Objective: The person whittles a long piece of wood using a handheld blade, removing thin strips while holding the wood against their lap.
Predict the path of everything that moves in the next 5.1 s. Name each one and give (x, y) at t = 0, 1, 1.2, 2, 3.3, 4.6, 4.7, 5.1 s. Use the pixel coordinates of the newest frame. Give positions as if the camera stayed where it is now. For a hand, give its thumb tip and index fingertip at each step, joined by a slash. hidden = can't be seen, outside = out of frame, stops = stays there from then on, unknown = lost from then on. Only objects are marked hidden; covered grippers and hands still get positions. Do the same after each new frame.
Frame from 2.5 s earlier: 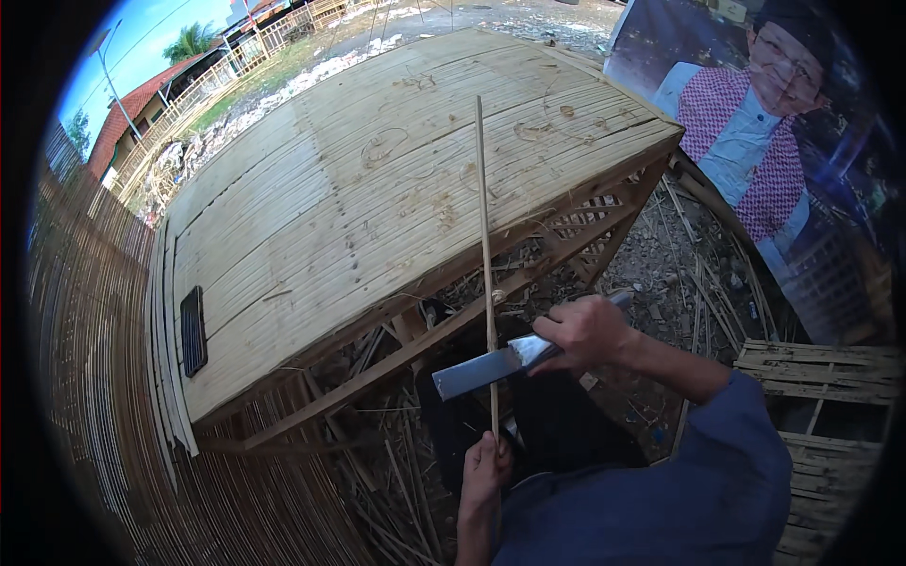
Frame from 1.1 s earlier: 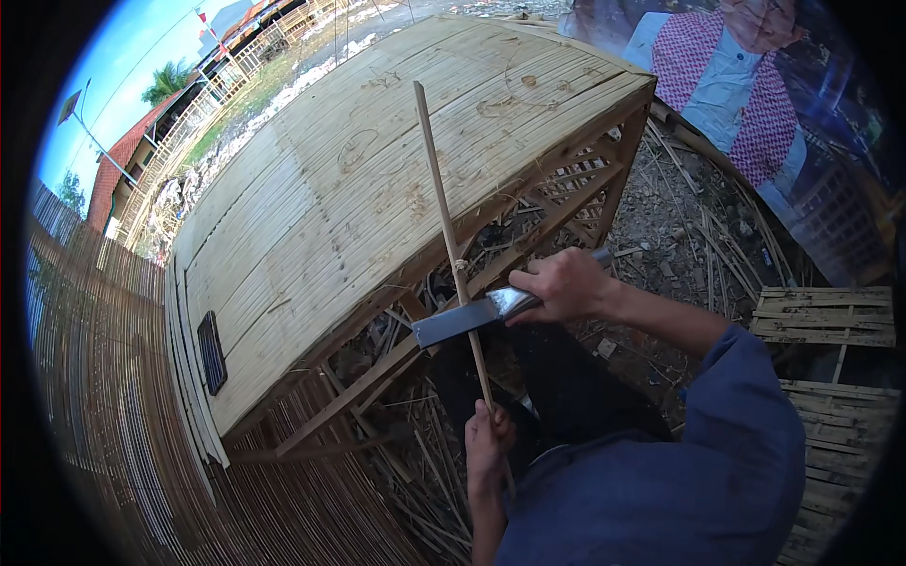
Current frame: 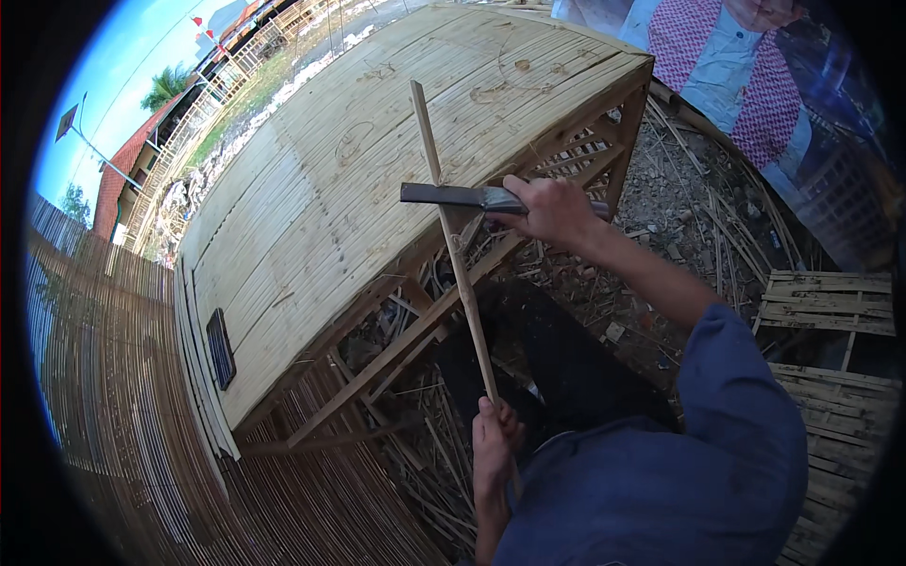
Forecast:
long bamboo strip: (464, 287) (469, 292) (483, 297) (497, 301) (486, 293) (501, 295) stops
broad metal knife: (493, 200) (491, 252) (503, 238) (532, 285) (504, 189) (525, 220) (536, 159) (519, 264)
left hand: (479, 394)/(504, 418) (475, 394)/(502, 420) (484, 405)/(509, 431) (493, 413)/(517, 439) (490, 415)/(513, 440) (504, 431)/(522, 455) stops
right hand: (494, 240)/(514, 215) (507, 279)/(523, 264) (515, 273)/(527, 246) (541, 289)/(548, 263) (503, 237)/(523, 205) (527, 226)/(545, 204) (527, 200)/(550, 187) (526, 278)/(546, 253)

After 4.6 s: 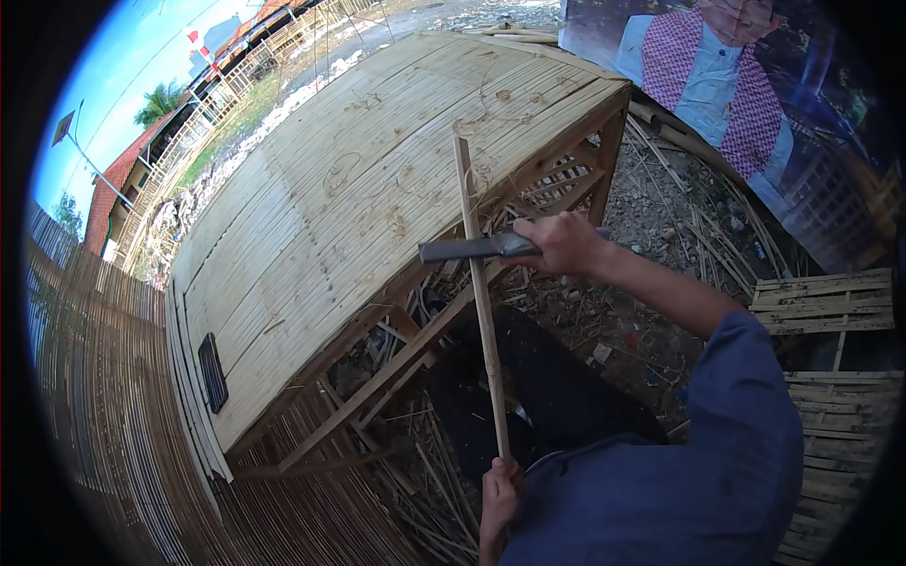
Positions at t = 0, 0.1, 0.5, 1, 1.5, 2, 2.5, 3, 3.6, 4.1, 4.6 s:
broad metal knife: (507, 245) (517, 185) (502, 288) (506, 275) (523, 321) (510, 354) (531, 312) (533, 300) (518, 337) (510, 343) (518, 317)
left hand: (492, 450)/(511, 473) (491, 453)/(509, 477) (488, 451)/(506, 475) (495, 456)/(506, 478) (494, 453)/(504, 473) (484, 445)/(505, 471) (490, 448)/(512, 474) (489, 450)/(510, 477) (483, 440)/(507, 466) (482, 431)/(505, 459) (482, 429)/(507, 455)
right hand: (509, 251)/(527, 230) (509, 226)/(531, 212) (509, 302)/(528, 277) (516, 306)/(530, 273) (531, 319)/(544, 291) (511, 369)/(516, 334) (530, 349)/(546, 319) (532, 335)/(550, 304) (521, 356)/(535, 323) (519, 357)/(525, 323) (518, 332)/(519, 322)

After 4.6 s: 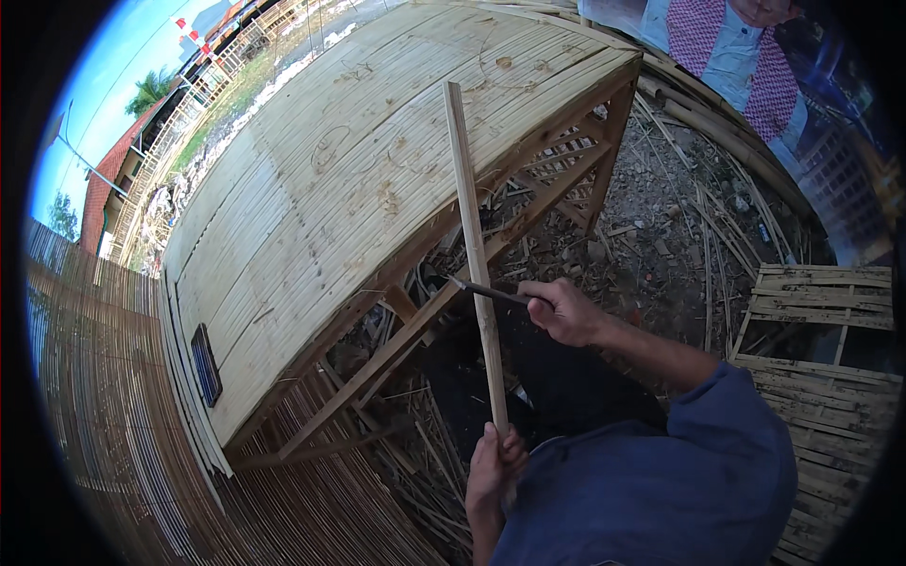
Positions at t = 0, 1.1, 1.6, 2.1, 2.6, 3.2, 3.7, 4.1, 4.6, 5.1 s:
long bamboo strip: (480, 283) (486, 287) (491, 293) (495, 298) (547, 300) (424, 302) (415, 307) (409, 314) (408, 307) (410, 304)
broad metal knife: (521, 299) (512, 245) (518, 244) (518, 316) (560, 140) (559, 360) (535, 366) (527, 366) (525, 364) (532, 357)
left hand: (484, 416)/(509, 442) (491, 427)/(514, 452) (496, 431)/(517, 456) (503, 436)/(521, 457) (524, 454)/(536, 480) (450, 413)/(480, 437) (453, 413)/(482, 428) (449, 394)/(465, 405) (446, 374)/(446, 373) (430, 349)/(449, 355)
right hand: (521, 316)/(522, 303) (497, 306)/(524, 265) (501, 271)/(537, 241) (506, 293)/(540, 260) (537, 182)/(573, 174) (551, 364)/(574, 359) (523, 365)/(556, 368) (525, 362)/(562, 375) (525, 359)/(560, 372) (529, 352)/(560, 369)

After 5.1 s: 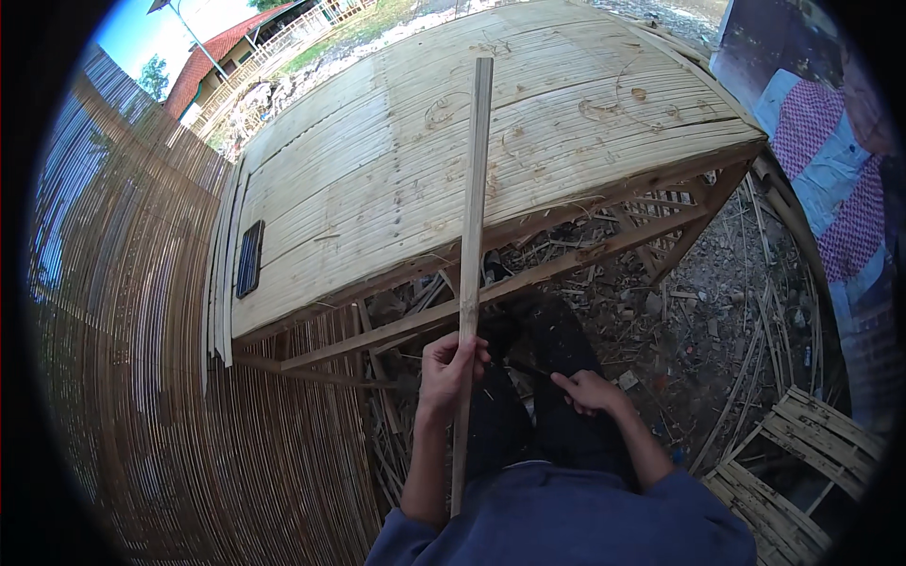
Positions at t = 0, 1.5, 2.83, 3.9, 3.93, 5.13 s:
long bamboo strip: (470, 283) (548, 316) (551, 315) (569, 316) (563, 317) (530, 312)
broad metal knife: (555, 378) (576, 250) (574, 277) (608, 252) (616, 248) (566, 228)
left hand: (470, 331)/(484, 344) (525, 392)/(524, 412) (530, 394)/(531, 422) (533, 421)/(528, 446) (529, 419)/(525, 444) (508, 402)/(510, 433)
right hand: (554, 371)/(574, 399) (551, 304)/(590, 273) (558, 322)/(602, 289) (600, 267)/(636, 252) (605, 263)/(640, 251) (547, 258)/(593, 235)

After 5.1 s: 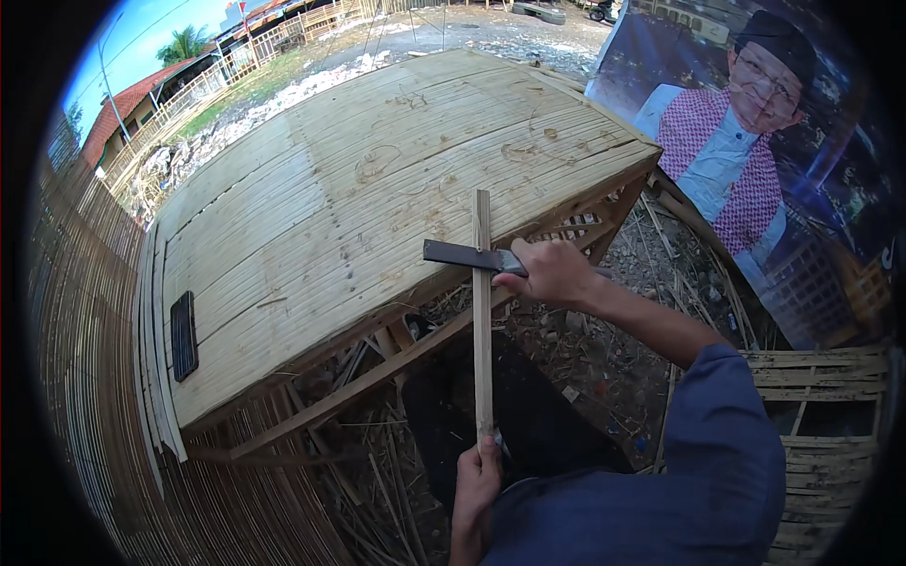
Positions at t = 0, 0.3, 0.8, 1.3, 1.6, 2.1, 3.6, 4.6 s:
long bamboo strip: (483, 347) (487, 352) (503, 357) (442, 354) (430, 354) (517, 348) (502, 323) (485, 339)
broad metal knife: (505, 262) (515, 254) (531, 296) (564, 283) (534, 397) (539, 377) (513, 363) (503, 365)
left hand: (486, 434)/(497, 463) (492, 436)/(501, 463) (498, 461)/(503, 487) (458, 449)/(471, 474) (446, 445)/(459, 469) (515, 426)/(510, 438) (208, 356)/(174, 364) (211, 356)/(178, 336)
right hand: (496, 290)/(528, 264) (503, 310)/(536, 279) (527, 273)/(561, 239) (557, 292)/(578, 289) (530, 399)/(544, 401) (521, 406)/(509, 394) (482, 379)/(486, 379) (470, 382)/(474, 379)

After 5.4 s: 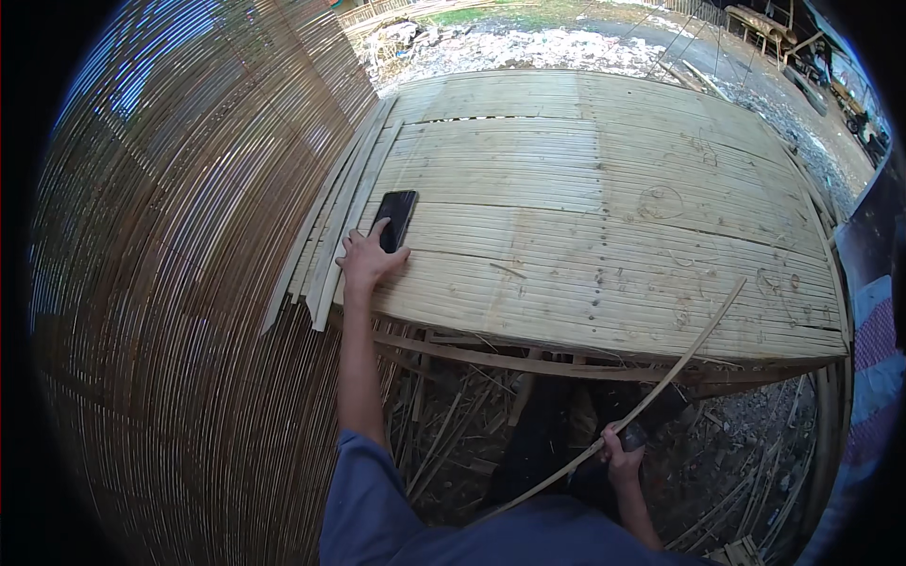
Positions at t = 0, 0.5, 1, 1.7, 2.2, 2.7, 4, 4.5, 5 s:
long bamboo strip: (646, 403) (645, 401) (645, 399) (639, 404) (639, 401) hidden (636, 400) (601, 360) (600, 381)
broad metal knife: (633, 433) (633, 434) (631, 433) (627, 435) (626, 434) hidden (619, 434) (587, 417) (588, 429)
black smartphone: (392, 225) (392, 224) (393, 225) (396, 233) (403, 248) stops
left hand: (405, 254)/(375, 215) (402, 253)/(368, 207) (404, 252)/(391, 200) (402, 263)/(371, 211) (426, 281)/(381, 234) (437, 269)/(393, 226) (462, 309)/(434, 285) (545, 429)/(553, 429) (543, 437)/(543, 448)

